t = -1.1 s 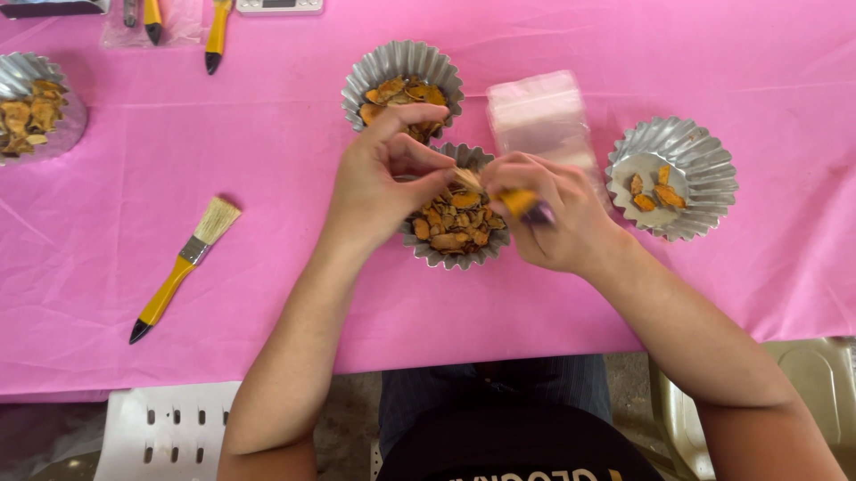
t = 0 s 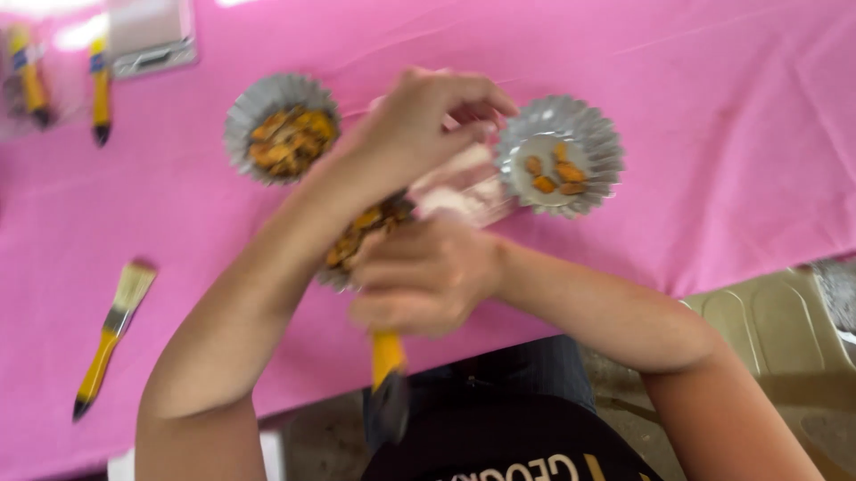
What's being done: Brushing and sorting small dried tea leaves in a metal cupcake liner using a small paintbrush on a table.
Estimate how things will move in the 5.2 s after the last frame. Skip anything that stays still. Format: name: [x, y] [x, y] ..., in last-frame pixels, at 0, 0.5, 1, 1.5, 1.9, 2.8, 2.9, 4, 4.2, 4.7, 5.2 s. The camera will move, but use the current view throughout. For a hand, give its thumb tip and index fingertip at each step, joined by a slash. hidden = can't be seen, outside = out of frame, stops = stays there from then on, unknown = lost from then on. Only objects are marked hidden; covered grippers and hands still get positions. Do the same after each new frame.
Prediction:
yellow-handled paintbrush: [387, 341] [455, 175] [442, 182] [438, 207] [427, 248] [439, 136] [437, 139] [416, 176] [457, 177] [402, 171] [437, 189]
broad orange dried slice: hidden [352, 224] [349, 216] [328, 212] [331, 213] [327, 209] [332, 213] [310, 221] [311, 220] [316, 222] [322, 222]
left hand: [489, 133]/[509, 118] [339, 245]/[334, 234] [335, 222]/[339, 216] [315, 221]/[322, 210] [321, 220]/[326, 206] [321, 224]/[320, 214] [324, 223]/[317, 225] [301, 226]/[300, 248] [294, 222]/[295, 242] [301, 219]/[296, 244] [304, 220]/[299, 243]
right hand: [363, 317]/[361, 305] [420, 186]/[426, 168] [425, 188]/[431, 160] [402, 232]/[406, 206] [378, 252]/[385, 230] [398, 155]/[408, 146] [407, 154]/[411, 141] [388, 185]/[399, 172] [402, 195]/[408, 175] [382, 185]/[385, 170] [383, 206]/[387, 187]

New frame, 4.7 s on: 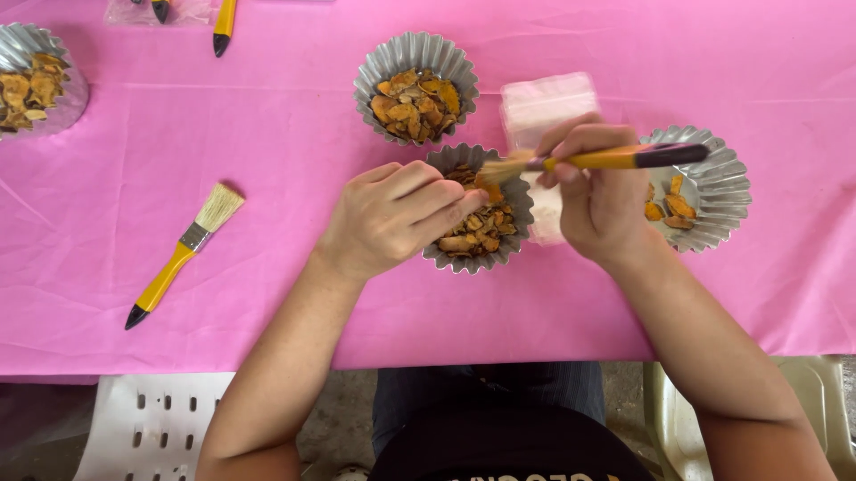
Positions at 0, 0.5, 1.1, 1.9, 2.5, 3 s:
yellow-handled paintbrush: [595, 160] [636, 186] [661, 178] [575, 170] [587, 170] [518, 383]
broad orange dried slice: [488, 188] [490, 190] [485, 180] [489, 176] [488, 163] [701, 184]
left hand: [477, 181]/[457, 205] [474, 183]/[455, 205] [471, 175]/[450, 199] [479, 179]/[461, 199] [475, 171]/[471, 177] [692, 178]/[691, 176]
right hand: [575, 169]/[566, 155] [575, 190]/[565, 173] [602, 186]/[584, 165] [550, 174]/[544, 165] [563, 178]/[553, 167] [525, 356]/[493, 345]

